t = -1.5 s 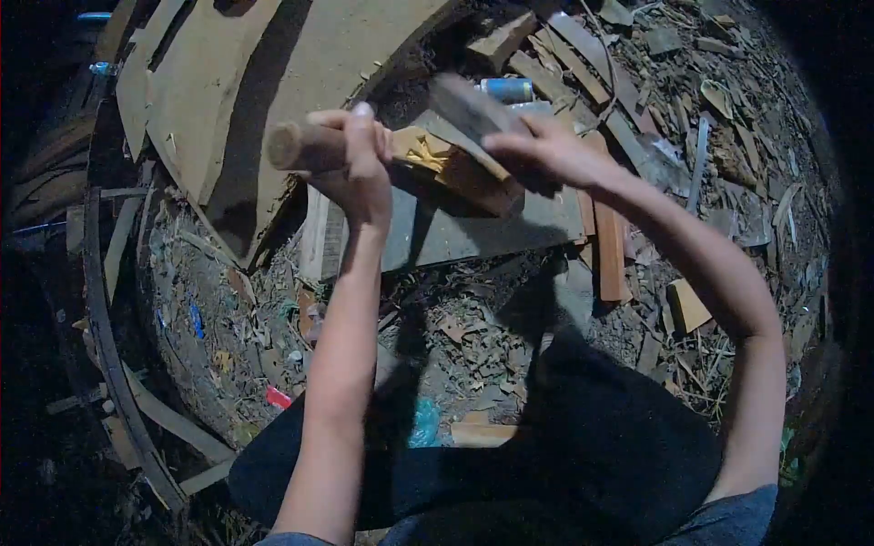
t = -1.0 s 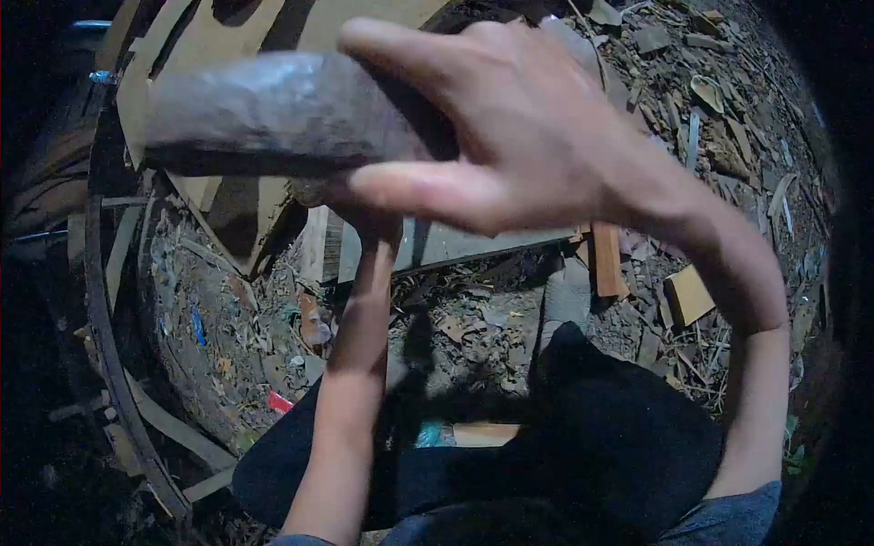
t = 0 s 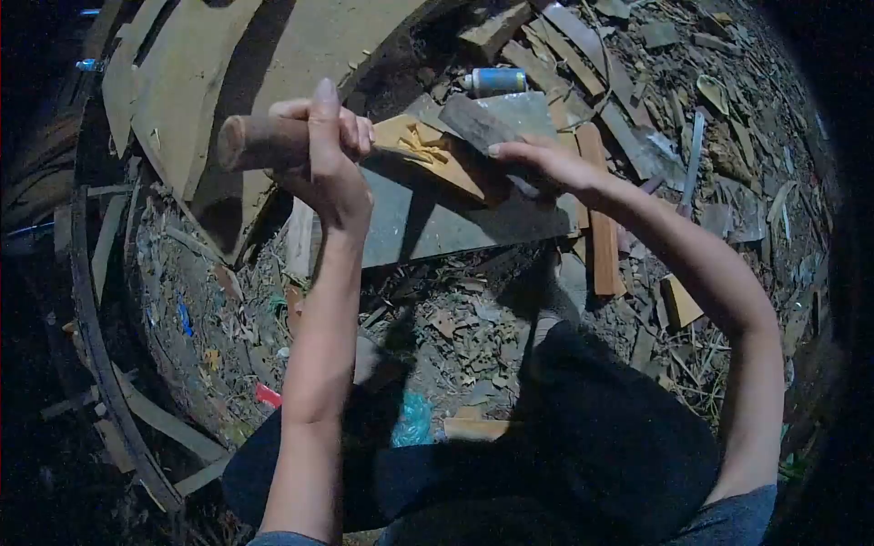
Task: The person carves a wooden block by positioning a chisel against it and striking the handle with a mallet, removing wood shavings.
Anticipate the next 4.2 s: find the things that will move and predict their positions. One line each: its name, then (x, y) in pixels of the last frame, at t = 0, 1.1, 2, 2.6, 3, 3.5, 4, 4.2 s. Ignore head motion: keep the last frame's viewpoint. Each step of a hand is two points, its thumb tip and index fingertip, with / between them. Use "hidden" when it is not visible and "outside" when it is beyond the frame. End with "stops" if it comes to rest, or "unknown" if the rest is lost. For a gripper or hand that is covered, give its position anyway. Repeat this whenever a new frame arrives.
wooden-handled chisel: (276, 142) hidden (316, 168) (254, 151) (328, 135) (323, 161) (319, 183) (318, 191)
dark wooden mallet: (485, 134) (236, 173) (486, 121) (495, 146) (495, 145) (173, 109) (217, 235) (374, 134)
carved yellow wooden block: (437, 156) hidden (444, 159) (433, 147) (435, 148) (446, 165) (464, 193) (476, 213)
left hand: (326, 85)/(315, 110) (364, 149)/(352, 143) (357, 119)/(352, 137) (286, 94)/(288, 118) (373, 89)/(363, 110) (372, 127)/(356, 130) (313, 302)/(291, 293) (346, 147)/(331, 143)
right hand: (491, 153)/(500, 165) (352, 226)/(366, 116) (493, 147)/(520, 118) (507, 175)/(534, 151) (508, 177)/(529, 149) (344, 215)/(337, 4) (341, 270)/(302, 151) (407, 174)/(440, 116)

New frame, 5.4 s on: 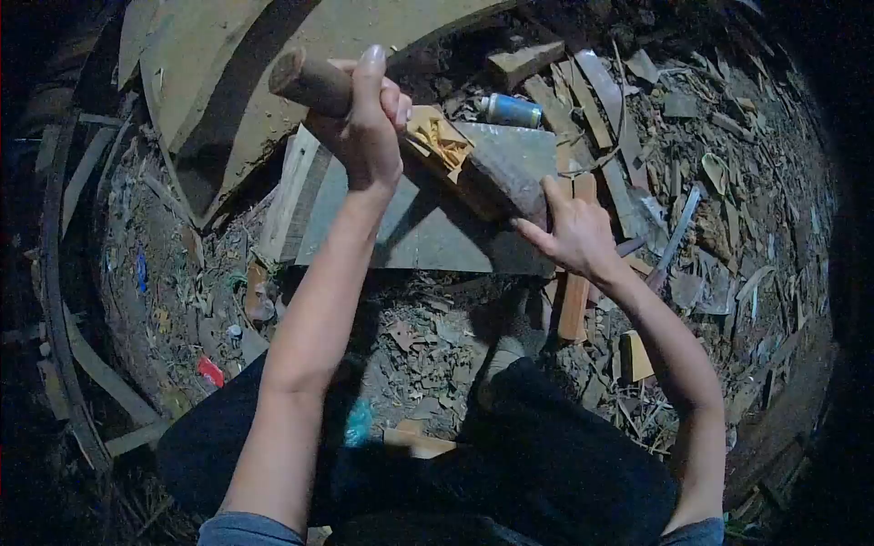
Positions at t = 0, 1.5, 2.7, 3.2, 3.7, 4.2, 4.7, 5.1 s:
wooden-handled chisel: (321, 86) (381, 196) (238, 119) (305, 66) (362, 85) (350, 84) (277, 87) (320, 75)
dark wooden mallet: (507, 179) (363, 287) (500, 183) (503, 184) (424, 20) (422, 69) (493, 181) (494, 179)
carved yellow wooden block: (449, 154) (450, 174) (443, 142) (448, 145) (431, 174) (431, 174) (439, 157) (441, 155)
left hand: (376, 51)/(367, 80) (433, 163)/(416, 162) (262, 75)/(280, 99) (356, 37)/(349, 60) (397, 58)/(388, 71) (375, 82)/(378, 99) (340, 43)/(328, 66) (377, 47)/(363, 65)
right hand: (520, 224)/(547, 188) (459, 317)/(432, 215) (511, 220)/(519, 192) (508, 220)/(515, 196) (479, 144)/(478, 2) (443, 138)/(466, 82) (499, 210)/(503, 203) (501, 210)/(503, 200)

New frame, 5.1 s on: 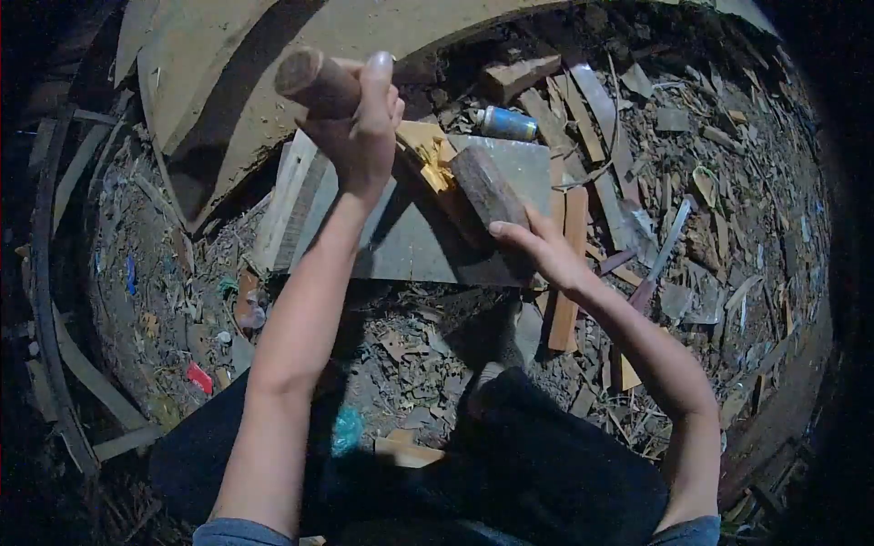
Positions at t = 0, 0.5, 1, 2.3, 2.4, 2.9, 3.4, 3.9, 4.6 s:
wooden-handled chisel: (325, 85) (343, 79) (374, 68) (319, 128) (307, 148) (238, 174) (305, 78) (304, 60) (386, 80)
dark wooden mallet: (490, 192) (489, 195) (488, 193) (467, 103) (482, 147) (481, 201) (484, 196) (482, 198) (610, 27)
carved yellow wooden block: (438, 168) (437, 169) (441, 172) (443, 184) (443, 184) (431, 159) (435, 162) (433, 161) (460, 217)
left hand: (384, 59)/(368, 76) (400, 59)/(390, 79) (421, 63)/(408, 78) (374, 91)/(360, 104) (359, 104)/(348, 124) (250, 121)/(270, 146) (366, 48)/(350, 70) (365, 33)/(356, 58) (427, 68)/(414, 100)
right hand: (498, 225)/(498, 213) (497, 225)/(497, 214) (495, 225)/(497, 212) (475, 175)/(493, 135) (489, 183)/(497, 172) (485, 235)/(505, 211) (494, 229)/(500, 206) (491, 231)/(501, 207) (603, 41)/outside

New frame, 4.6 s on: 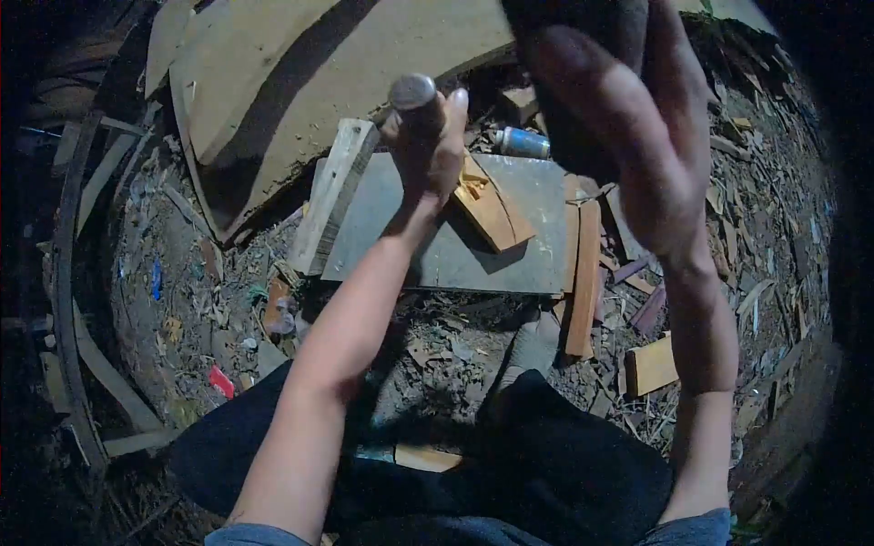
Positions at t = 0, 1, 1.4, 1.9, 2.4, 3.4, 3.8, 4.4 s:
wooden-handled chisel: (418, 104) (361, 131) (310, 79) (391, 77) (465, 64) (378, 212) (336, 153) (468, 70)
dark wooden mallet: (580, 61) (521, 199) (521, 205) (521, 204) (630, 91) (511, 135) (520, 194) (526, 183)
carved yellow wooden block: (485, 199) (467, 173) (467, 173) (472, 174) (511, 178) (511, 178) (471, 169) (495, 186)
left hand: (453, 94)/(442, 121) (404, 98)/(394, 116) (346, 52)/(342, 72) (440, 65)/(433, 87) (496, 70)/(478, 85) (411, 164)/(404, 173) (375, 105)/(375, 124) (496, 68)/(488, 94)
right hand: (567, 76)/outside (522, 229)/(534, 209) (525, 236)/(538, 216) (527, 235)/(541, 213) (646, 51)/(608, 35) (517, 174)/(530, 146) (524, 221)/(541, 211) (531, 205)/(530, 208)

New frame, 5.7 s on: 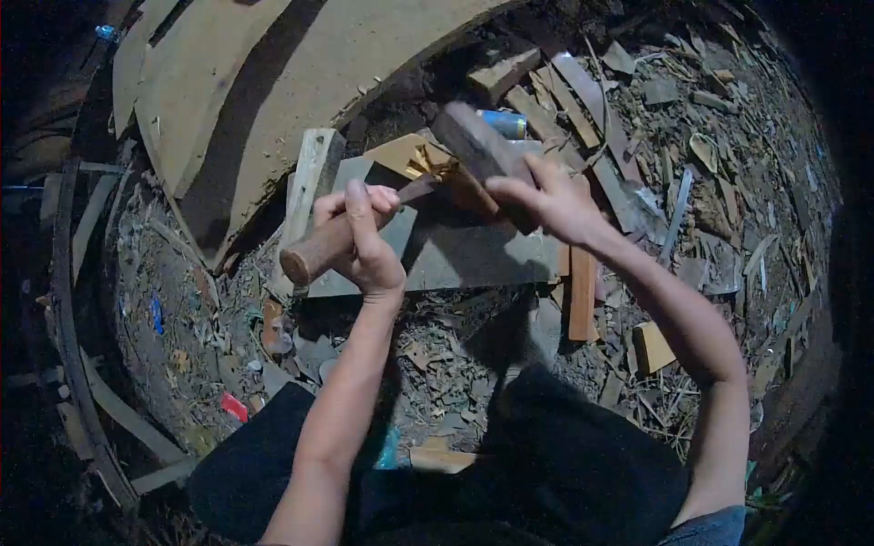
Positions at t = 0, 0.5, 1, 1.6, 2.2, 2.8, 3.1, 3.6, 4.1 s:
wooden-handled chisel: (330, 243) (328, 184) (246, 193) (309, 96) (318, 86) (363, 79) (391, 91) (385, 140) (325, 217)
dark wooden mallet: (485, 154) (479, 178) (480, 180) (480, 180) (479, 180) (477, 179) (498, 101) (392, 81) (413, 143)
carved yellow wooden block: (440, 168) (435, 173) (434, 176) (432, 179) (432, 184) (437, 201) (406, 227) (382, 242) (366, 234)
left hand: (351, 184)/(353, 196) (357, 127)/(354, 150) (240, 133)/(263, 162) (344, 67)/(354, 92) (351, 60)/(359, 89) (389, 57)/(386, 86) (406, 77)/(391, 81) (417, 137)/(383, 129) (363, 168)/(352, 170)
right hand: (493, 183)/(508, 170) (486, 207)/(512, 185) (487, 214)/(515, 188) (487, 212)/(514, 187) (487, 215)/(515, 179) (486, 214)/(510, 180) (517, 142)/(511, 138) (425, 241)/(411, 37) (431, 210)/(452, 170)

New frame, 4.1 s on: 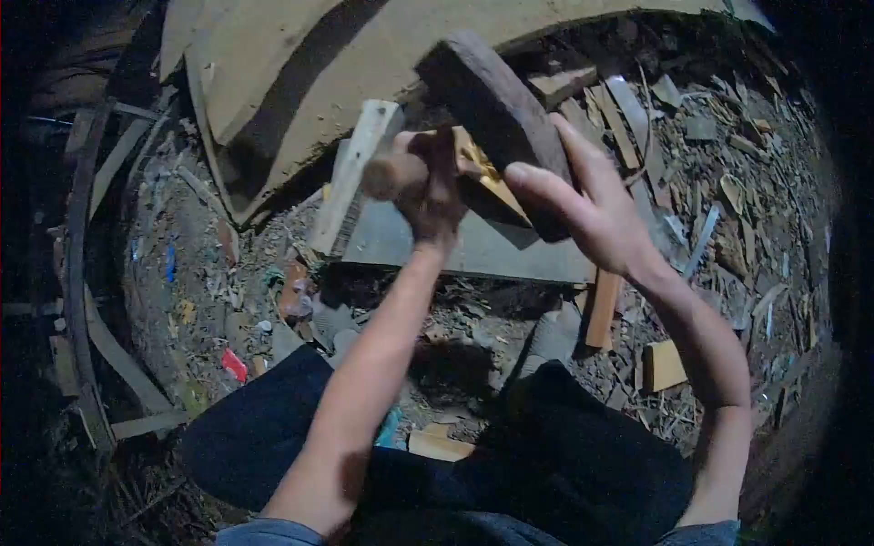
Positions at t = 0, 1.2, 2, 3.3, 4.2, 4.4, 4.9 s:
wooden-handled chisel: (396, 176) (336, 95) (420, 51) hidden (378, 181) (402, 109) (326, 89)
dark wooden mallet: (503, 123) (527, 187) (526, 184) (440, 21) (540, 186) stops
carved yellow wooden block: (483, 179) (504, 153) (494, 153) hidden (505, 150) (518, 163) (513, 166)
left hand: (443, 138)/(430, 138) (364, 64)/(373, 94) (470, 39)/(459, 63) (428, 84)/(427, 96) (413, 135)/(411, 148) (446, 86)/(437, 102) (359, 53)/(364, 79)
right hand: (515, 182)/(527, 156) (531, 218)/(553, 197) (531, 218)/(551, 197) (524, 173)/(549, 25) (544, 215)/(567, 198) (545, 223)/(572, 198) (546, 226)/(574, 201)

